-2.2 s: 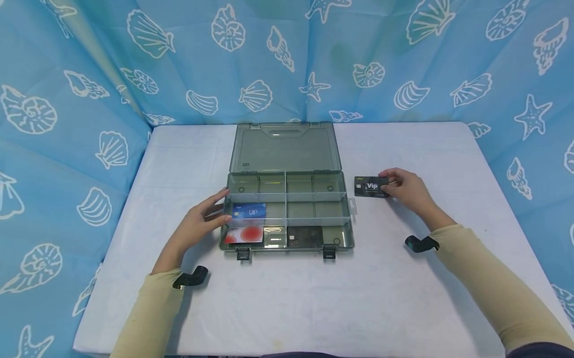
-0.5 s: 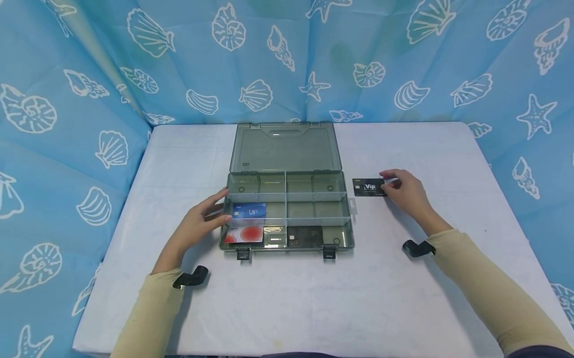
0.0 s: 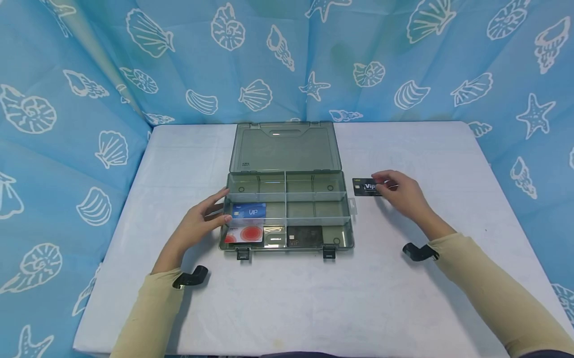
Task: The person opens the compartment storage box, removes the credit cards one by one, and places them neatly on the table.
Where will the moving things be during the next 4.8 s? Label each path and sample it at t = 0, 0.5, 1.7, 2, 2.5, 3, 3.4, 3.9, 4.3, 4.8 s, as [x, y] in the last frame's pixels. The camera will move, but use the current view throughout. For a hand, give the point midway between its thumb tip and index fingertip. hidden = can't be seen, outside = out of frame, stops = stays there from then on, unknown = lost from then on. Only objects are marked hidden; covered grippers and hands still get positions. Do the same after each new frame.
right hand: [376, 181] [360, 189] [337, 217] [333, 223] [328, 227] [323, 227] [326, 226] [325, 223] [322, 222] [312, 217]

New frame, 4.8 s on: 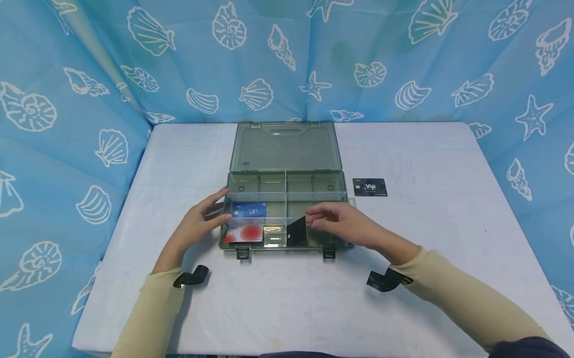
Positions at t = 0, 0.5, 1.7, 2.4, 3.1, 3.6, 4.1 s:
plain black chip card: [298, 232] [300, 232] [306, 232] [321, 221] [351, 209] [371, 200] [386, 193]
right hand: [313, 217] [303, 224] [313, 223] [333, 212] [361, 199] [382, 191] [395, 184]

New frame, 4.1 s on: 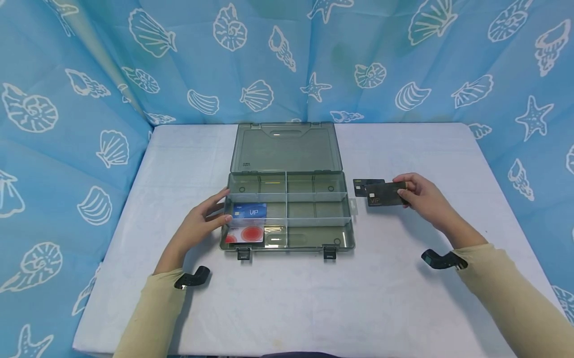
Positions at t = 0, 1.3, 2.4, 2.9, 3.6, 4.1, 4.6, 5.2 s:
plain black chip card: [387, 194] [405, 187] stops
right hand: [396, 185] [410, 181] [412, 182] [406, 184] [382, 192] [362, 199] [346, 203] [328, 201]

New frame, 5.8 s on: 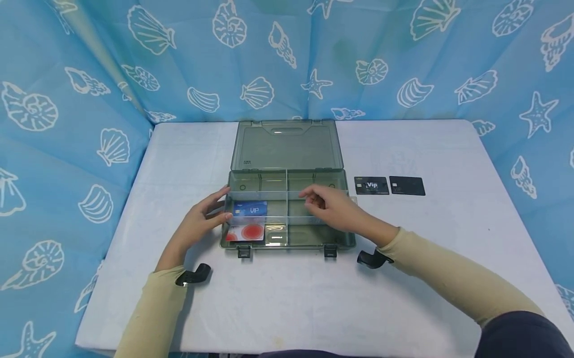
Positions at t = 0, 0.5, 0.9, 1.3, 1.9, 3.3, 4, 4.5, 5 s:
right hand: [306, 201] [290, 198] [278, 195] [272, 197] [263, 200] [260, 193] [249, 199] stops

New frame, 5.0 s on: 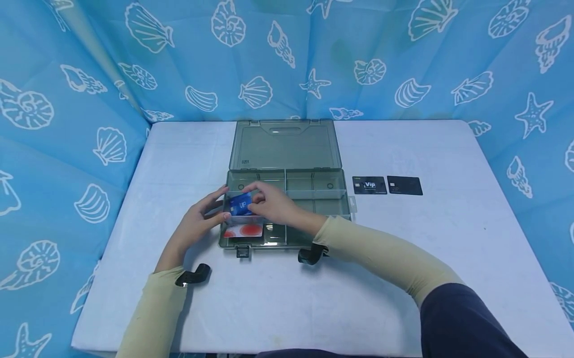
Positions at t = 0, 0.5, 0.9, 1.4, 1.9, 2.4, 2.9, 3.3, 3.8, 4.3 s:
blue VIP card: [241, 205] [247, 203] [257, 203] [275, 198] [294, 195] [317, 194] [338, 192] [357, 191] [377, 191] [377, 201]
right hand: [251, 199] [260, 195] [271, 194] [290, 189] [310, 187] [331, 186] [351, 185] [369, 183] [388, 183] [389, 193]

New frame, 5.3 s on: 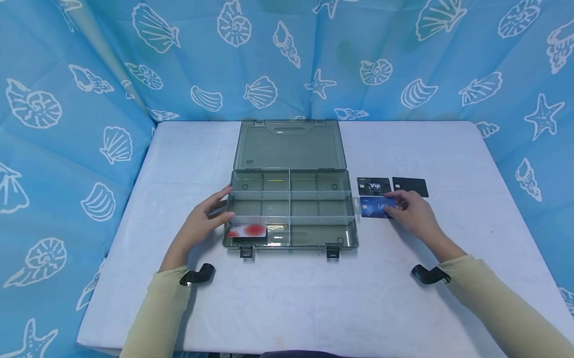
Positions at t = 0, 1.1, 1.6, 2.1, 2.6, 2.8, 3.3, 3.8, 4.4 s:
right hand: [387, 201] [388, 200] [381, 198] [364, 201] [348, 205] [342, 207] [325, 212] [308, 216] [287, 218]

